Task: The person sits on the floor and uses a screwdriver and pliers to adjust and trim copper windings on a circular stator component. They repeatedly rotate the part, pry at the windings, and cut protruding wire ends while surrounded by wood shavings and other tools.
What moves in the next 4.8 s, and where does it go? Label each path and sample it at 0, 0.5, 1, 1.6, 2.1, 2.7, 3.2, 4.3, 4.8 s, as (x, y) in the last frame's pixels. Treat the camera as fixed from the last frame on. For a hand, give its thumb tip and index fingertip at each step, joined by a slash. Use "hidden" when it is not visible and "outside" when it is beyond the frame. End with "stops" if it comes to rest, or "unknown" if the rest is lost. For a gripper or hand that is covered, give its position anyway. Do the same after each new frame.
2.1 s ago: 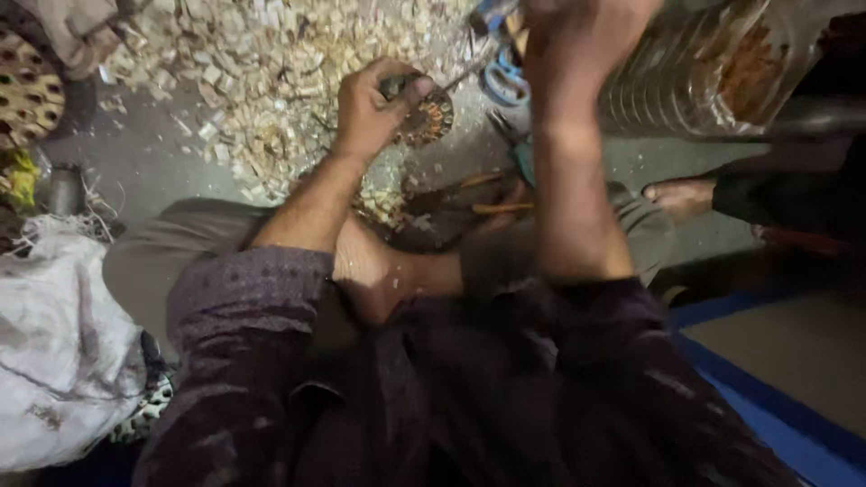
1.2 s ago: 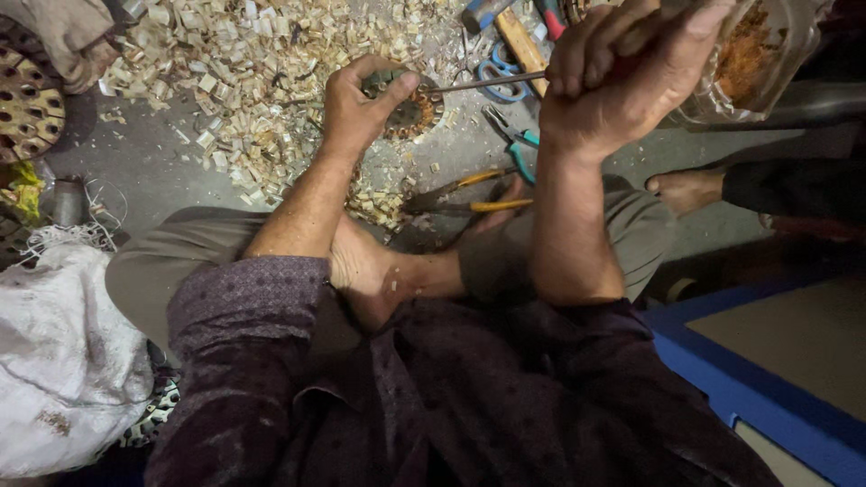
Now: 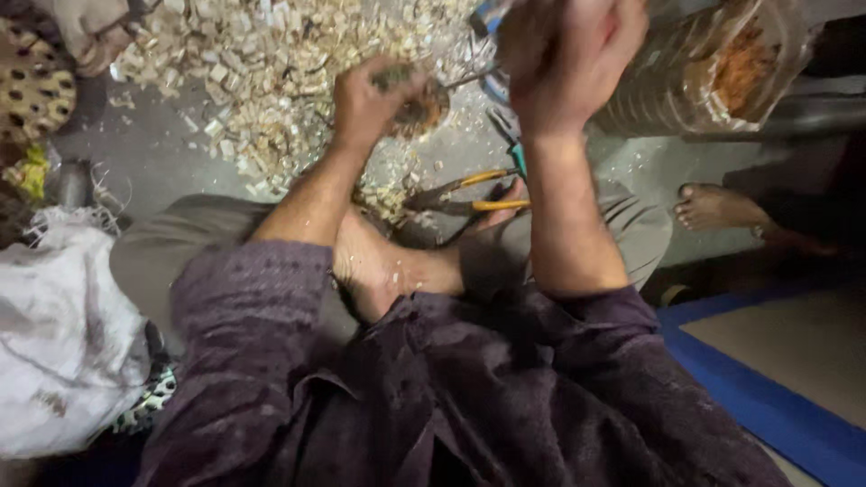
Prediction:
round stator with copper windings: (411, 101) (408, 104) (408, 108) (409, 118) (400, 134) (385, 142) (373, 127) (293, 175) (295, 174)
red-handled screwdriver: hidden (555, 98) (546, 87) (556, 100) (528, 124) (443, 153) stops
teal-handled pliers: (514, 145) (514, 145) (514, 145) (514, 145) (514, 145) (497, 146) (514, 127) (470, 150) (470, 150)
left hand: (415, 85)/(405, 79) (403, 74)/(398, 72) (415, 83)/(402, 78) (414, 101)/(408, 92) (401, 131)/(385, 98) (371, 125)/(362, 121) (346, 116)/(349, 102) (263, 183)/(252, 168) (267, 185)/(257, 164)

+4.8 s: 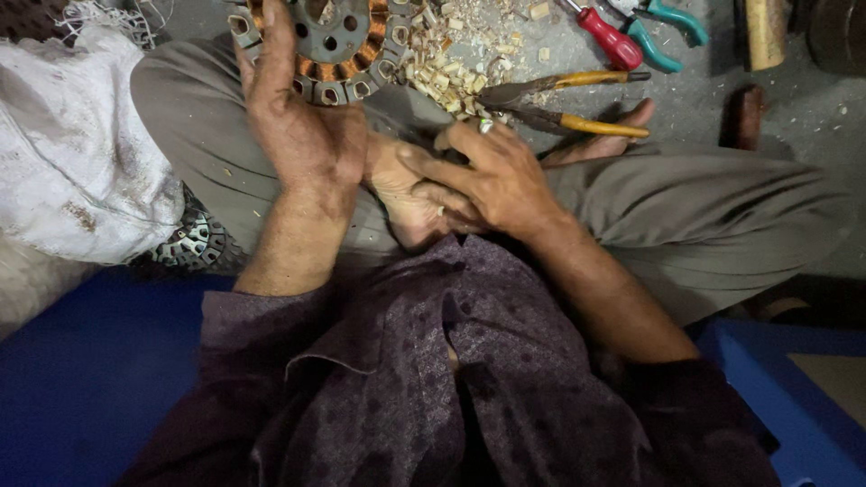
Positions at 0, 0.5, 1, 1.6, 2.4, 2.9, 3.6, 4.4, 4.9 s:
round stator with copper windings: (325, 26) (332, 15) outside outside outside outside outside outside outside
teal-handled pliers: (639, 19) (639, 19) (639, 19) (667, 13) (622, 101) (626, 102) (585, 93) (551, 122) outside
left hand: (271, 47)/outside (291, 28)/outside outside outside outside outside outside (512, 5)/outside outside
right hand: (423, 194)/(409, 151) (462, 146)/(485, 129) (661, 54)/(682, 21) (670, 41)/(698, 22) (607, 124)/(625, 105) (616, 127)/(642, 107) (588, 110)/(583, 134) (575, 145)/(556, 179) outside

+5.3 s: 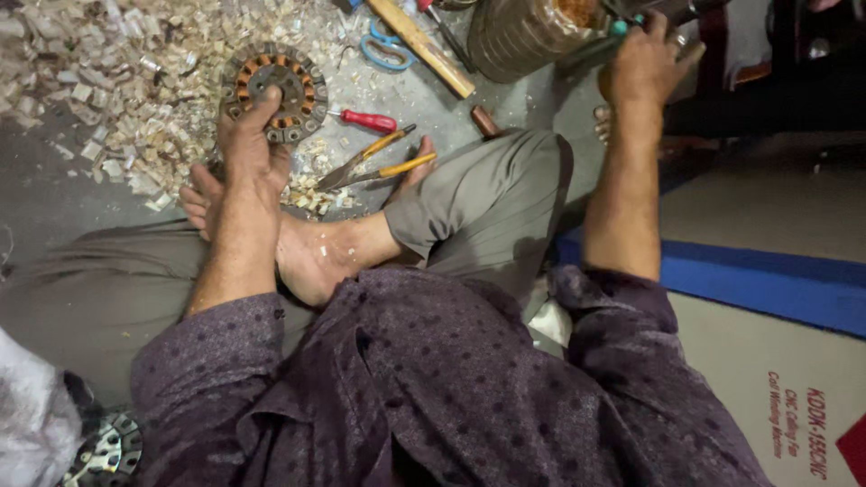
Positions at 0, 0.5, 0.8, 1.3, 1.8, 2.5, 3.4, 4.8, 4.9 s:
round stator with copper windings: (275, 92) (273, 95) (278, 96) (285, 99) (303, 96) (277, 80) (269, 91) (302, 109) (301, 106)
teal-handled pliers: (620, 23) (410, 139) (376, 142) (352, 160) (363, 148) (624, 21) (531, 71) (364, 166) (367, 160)
left hand: (276, 91)/(248, 72) (272, 93)/(243, 75) (281, 94)/(248, 69) (287, 100)/(258, 66) (315, 103)/(273, 75) (277, 85)/(255, 66) (272, 89)/(223, 80) (280, 95)/(264, 92) (285, 100)/(279, 85)
right hand: (627, 45)/(631, 30) (414, 151)/(418, 148) (376, 156)/(389, 150) (369, 152)/(372, 191) (363, 168)/(382, 154) (638, 50)/(641, 41) (517, 98)/(522, 103) (367, 171)/(380, 194) (364, 175)/(374, 189)

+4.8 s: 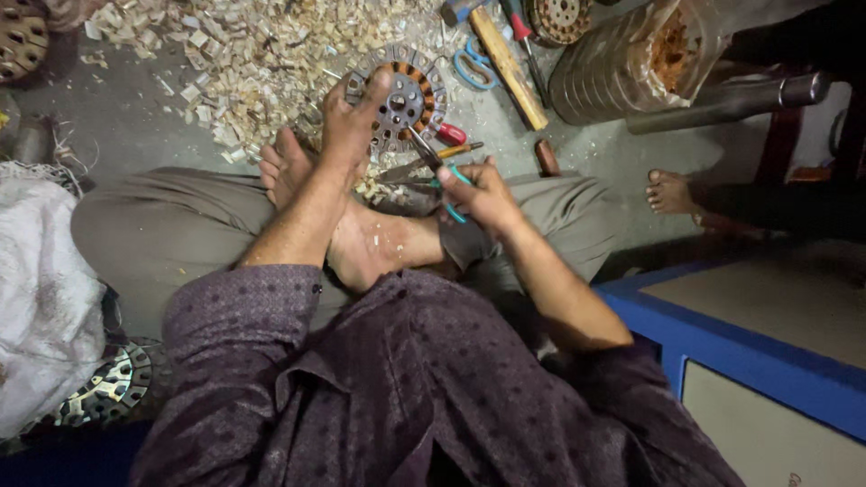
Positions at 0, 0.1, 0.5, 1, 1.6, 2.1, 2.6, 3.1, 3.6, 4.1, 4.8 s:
round stator with copper windings: (396, 99) (397, 96) (396, 84) (394, 94) (380, 80) (380, 77) (380, 78) (395, 89) (399, 73) (397, 81) (379, 62)
teal-handled pliers: (438, 165) (443, 160) (431, 167) (434, 169) (695, 84) (679, 120) (450, 144) (444, 151) (433, 144) (438, 177) (688, 95)
small copper wire coil: hidden hidden (409, 119) (390, 142) (551, 99) (686, 63) hidden hidden hidden hidden hidden
left hand: (385, 81)/(365, 76) (390, 86)/(381, 73) (376, 81)/(385, 67) (378, 79)/(369, 71) (381, 84)/(351, 62) (384, 84)/(350, 55) (382, 74)/(353, 53) (400, 81)/(374, 54) (401, 72)/(368, 49) (399, 80)/(367, 48) (385, 72)/(351, 48)
right hand: (441, 170)/(444, 195) (438, 172)/(440, 189) (451, 158)/(452, 198) (430, 184)/(449, 191) (666, 101)/(679, 108) (652, 137)/(656, 149) (451, 165)/(454, 169) (445, 159)/(452, 172) (448, 146)/(445, 173) (460, 179)/(452, 203) (668, 128)/(681, 129)

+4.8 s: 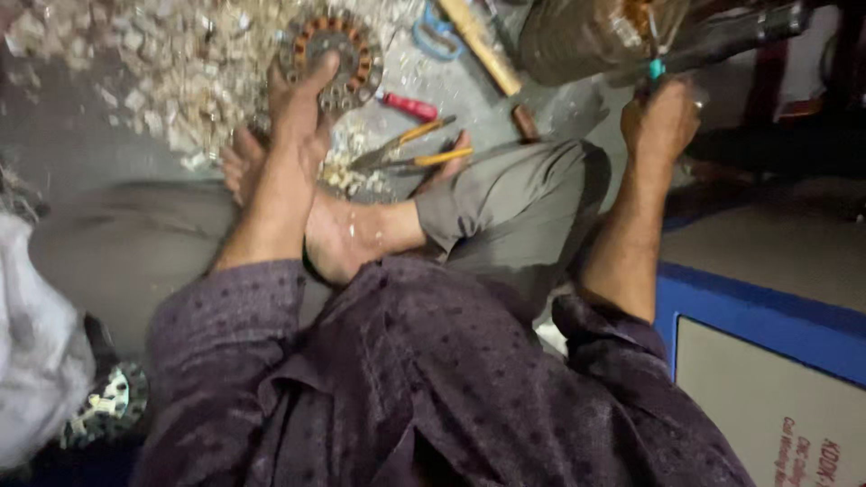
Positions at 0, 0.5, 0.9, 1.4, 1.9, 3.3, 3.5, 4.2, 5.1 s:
round stator with copper windings: (329, 60) (335, 77) (346, 76) (354, 63) (339, 76) (346, 77) (356, 81) (383, 88) (355, 79)
teal-handled pliers: (655, 61) (423, 140) (412, 138) (390, 143) (484, 147) (410, 140) (401, 144) (420, 175) (688, 46)
small copper wire coil: hidden hidden hidden (368, 98) (470, 93) hidden hidden hidden hidden
left hand: (336, 70)/(299, 47) (338, 67)/(301, 45) (353, 75)/(295, 48) (353, 64)/(320, 28) (339, 69)/(288, 56) (348, 70)/(302, 45) (349, 72)/(302, 46) (367, 85)/(346, 44) (357, 71)/(322, 44)
right hand: (638, 97)/(652, 96) (429, 160)/(434, 160) (409, 154)/(421, 162) (414, 141)/(406, 171) (483, 166)/(489, 175) (406, 149)/(419, 167) (402, 146)/(409, 178) (441, 158)/(440, 209) (656, 62)/(671, 49)

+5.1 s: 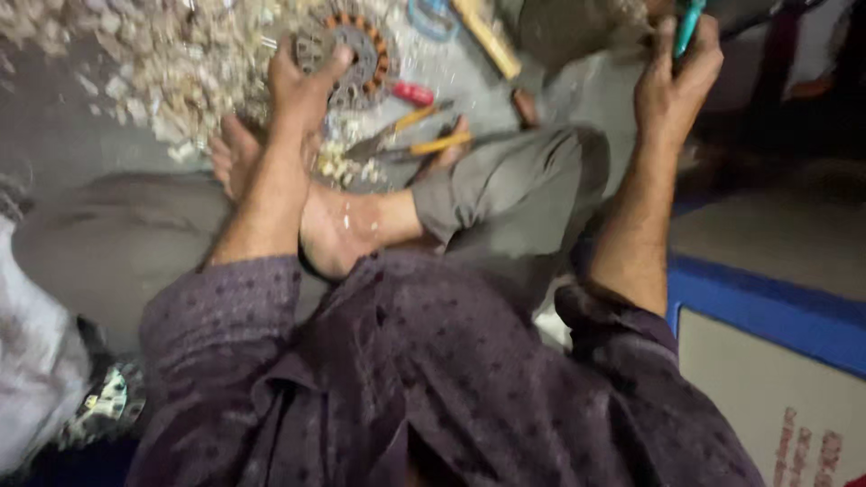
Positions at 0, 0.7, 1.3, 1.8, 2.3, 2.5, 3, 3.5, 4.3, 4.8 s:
round stator with copper windings: (342, 60) (315, 47) (331, 56) (348, 53) (314, 38) (325, 34) (310, 42) (325, 42) (295, 64) (283, 55)
teal-handled pliers: (691, 16) (447, 117) (395, 126) (394, 148) (584, 43) (656, 15) (432, 119) (394, 110) (403, 113) (403, 113)
left hand: (344, 50)/(306, 22) (315, 42)/(283, 22) (335, 52)/(294, 25) (337, 53)/(311, 14) (308, 36)/(285, 27) (311, 31)/(281, 34) (310, 31)/(281, 19) (329, 37)/(289, 21) (296, 56)/(273, 53) (283, 43)/(257, 41)
right hand: (658, 34)/(674, 19) (447, 139)/(446, 143) (396, 134)/(407, 155) (410, 128)/(414, 179) (570, 65)/(566, 72) (643, 31)/(659, 33) (436, 133)/(438, 137) (390, 122)/(403, 138) (435, 64)/(439, 57) outside

